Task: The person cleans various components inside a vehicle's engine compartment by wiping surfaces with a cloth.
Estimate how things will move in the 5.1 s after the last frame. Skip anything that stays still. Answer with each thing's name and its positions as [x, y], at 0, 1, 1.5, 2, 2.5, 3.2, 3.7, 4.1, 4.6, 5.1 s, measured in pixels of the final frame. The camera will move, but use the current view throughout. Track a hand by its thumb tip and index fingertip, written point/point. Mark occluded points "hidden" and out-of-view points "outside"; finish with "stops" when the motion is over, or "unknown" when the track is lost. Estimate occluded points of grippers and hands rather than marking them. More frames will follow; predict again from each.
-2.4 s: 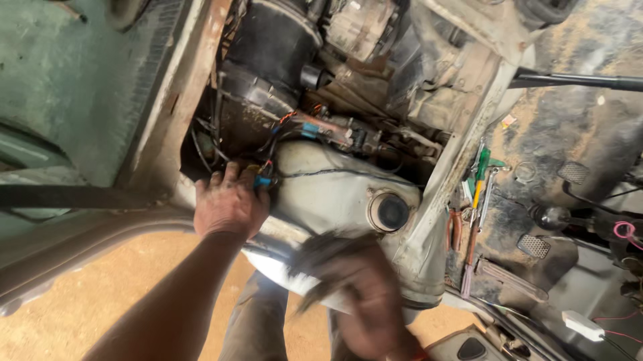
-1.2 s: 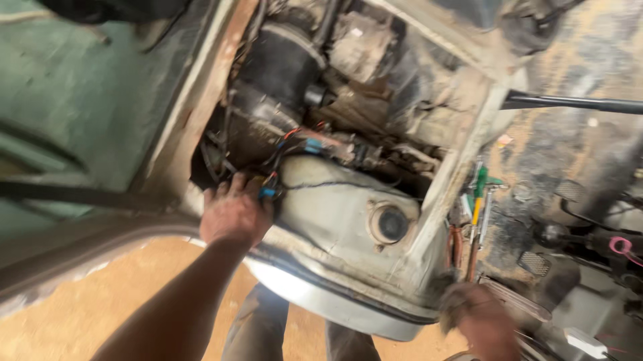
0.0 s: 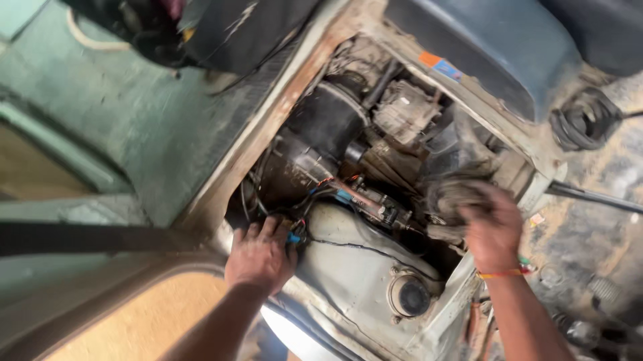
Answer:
dirty grey-brown cleaning rag: [454, 208] [367, 61] [262, 146] [251, 194] [237, 251] [317, 109] [319, 109] [322, 126] [370, 47] [361, 136]
left hand: [294, 250]/[287, 222] [289, 244]/[279, 227] [287, 248]/[279, 224] [275, 233]/[264, 226] [278, 242]/[269, 227] [288, 247]/[279, 228] [285, 243]/[277, 226] [286, 246]/[279, 226] [290, 249]/[281, 228] [289, 250]/[282, 226]
right hand: [454, 211]/[476, 191] [373, 55]/[391, 24] [247, 180]/[250, 149] [229, 215]/[228, 208] [253, 236]/[237, 229] [307, 138]/[299, 116] [318, 136]/[313, 118] [339, 152]/[338, 134] [395, 56]/[400, 29] [354, 148]/[356, 132]

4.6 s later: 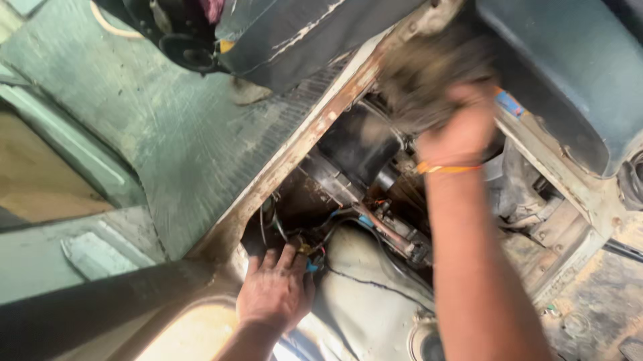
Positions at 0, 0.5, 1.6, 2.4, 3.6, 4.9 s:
dirty grey-brown cleaning rag: [430, 78] [401, 169] [401, 166] [398, 197] [393, 216] [421, 221]
left hand: [310, 281]/[301, 254] [309, 282]/[303, 252] [363, 197]/[389, 133] [363, 196]/[386, 133] [367, 200]/[391, 137] [365, 204]/[393, 136]
right hand: [459, 94]/[469, 64] [391, 181]/[397, 165] [392, 190]/[406, 170] [384, 168]/[372, 173] [403, 220]/[401, 221] [425, 236]/[425, 225]

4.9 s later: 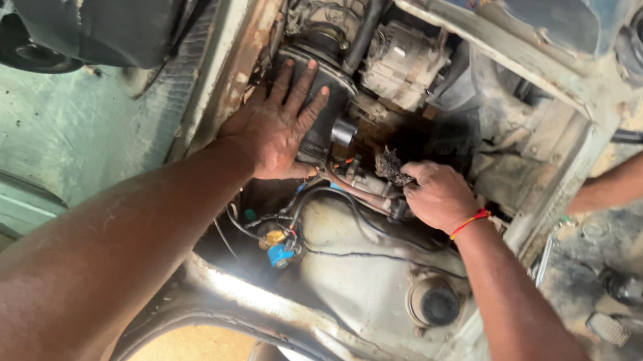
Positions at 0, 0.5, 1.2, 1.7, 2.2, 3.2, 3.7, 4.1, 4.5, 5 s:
dirty grey-brown cleaning rag: [394, 168] [415, 182] [422, 186] [425, 210] [433, 188] [393, 134] [389, 196] [395, 187] [428, 236] [382, 168]
right hand: [402, 184]/[400, 171] [423, 217]/[416, 198] [436, 227]/[429, 216] [439, 247]/[421, 230] [428, 188]/[419, 177] [398, 139]/[426, 145] [355, 256]/[379, 211] [387, 244]/[389, 222] [398, 244]/[400, 206] [371, 176]/[380, 160]

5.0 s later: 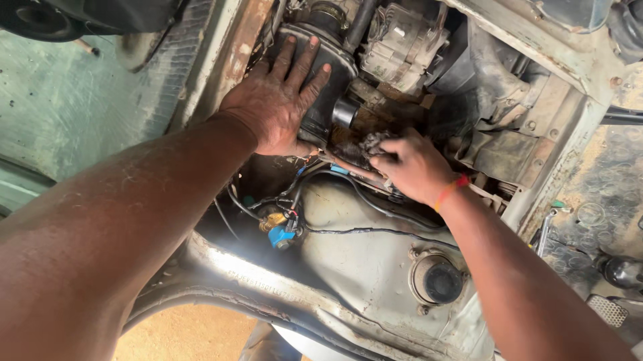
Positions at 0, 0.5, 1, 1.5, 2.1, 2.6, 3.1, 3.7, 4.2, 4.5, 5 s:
dirty grey-brown cleaning rag: [378, 148] [364, 138] [318, 141] [331, 126] [355, 139] [373, 145] [392, 151] [410, 153] [447, 133] [395, 159] [485, 128]
right hand: [367, 156]/[376, 141] [378, 140]/[386, 121] [323, 171]/[329, 143] [330, 143]/[344, 128] [367, 150]/[370, 141] [384, 148]/[387, 156] [409, 152]/[402, 142] [425, 190]/[415, 173] [439, 165]/[426, 151] [390, 189]/[399, 170] [506, 151]/[518, 122]

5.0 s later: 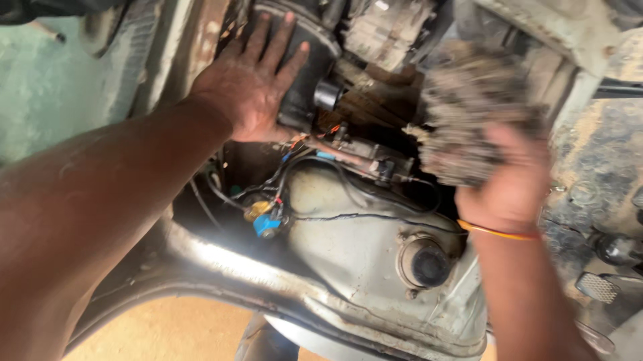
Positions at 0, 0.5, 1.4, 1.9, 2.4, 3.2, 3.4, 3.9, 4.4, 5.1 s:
dirty grey-brown cleaning rag: [472, 112] [516, 179] [509, 169] [509, 171] [509, 172] [509, 173] [508, 170] [513, 168] [503, 168] [505, 168]
left hand: [296, 142]/[301, 45] [290, 140]/[302, 39] [399, 187]/[366, 182] [397, 188]/[370, 182] [396, 189]/[364, 178] [396, 188]/[365, 176] [389, 187]/[364, 180] [396, 186]/[363, 171] [390, 181]/[360, 169] [393, 186]/[363, 178]
right hand: [496, 135]/[507, 104] [479, 196]/[516, 189] [485, 198]/[522, 180] [482, 198]/[519, 181] [480, 199]/[520, 179] [481, 202]/[515, 184] [482, 201]/[517, 182] [481, 200]/[520, 181] [477, 193]/[514, 177] [479, 195]/[516, 178]

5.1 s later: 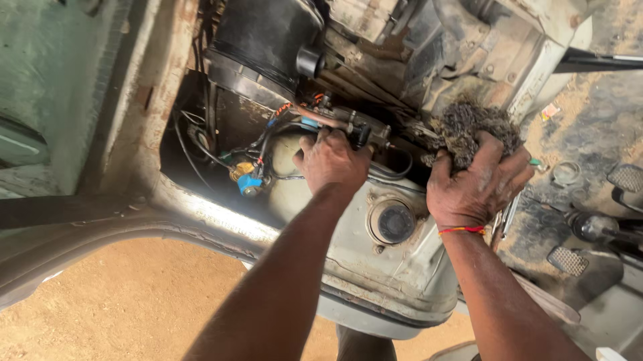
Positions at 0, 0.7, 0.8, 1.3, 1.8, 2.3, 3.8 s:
dirty grey-brown cleaning rag: [472, 132] [469, 131] [467, 127] [471, 133] [473, 133] [471, 133] [457, 134]
left hand: [368, 149]/[343, 143] [364, 144]/[339, 141] [369, 148]/[336, 141] [374, 149]/[341, 146] [372, 151]/[343, 147] [369, 148]/[339, 138] [163, 10]/outside
right hand: [448, 159]/[482, 142] [446, 161]/[476, 146] [446, 160]/[475, 146] [447, 159]/[482, 139] [447, 158]/[480, 139] [444, 160]/[476, 144] [441, 159]/[464, 153]

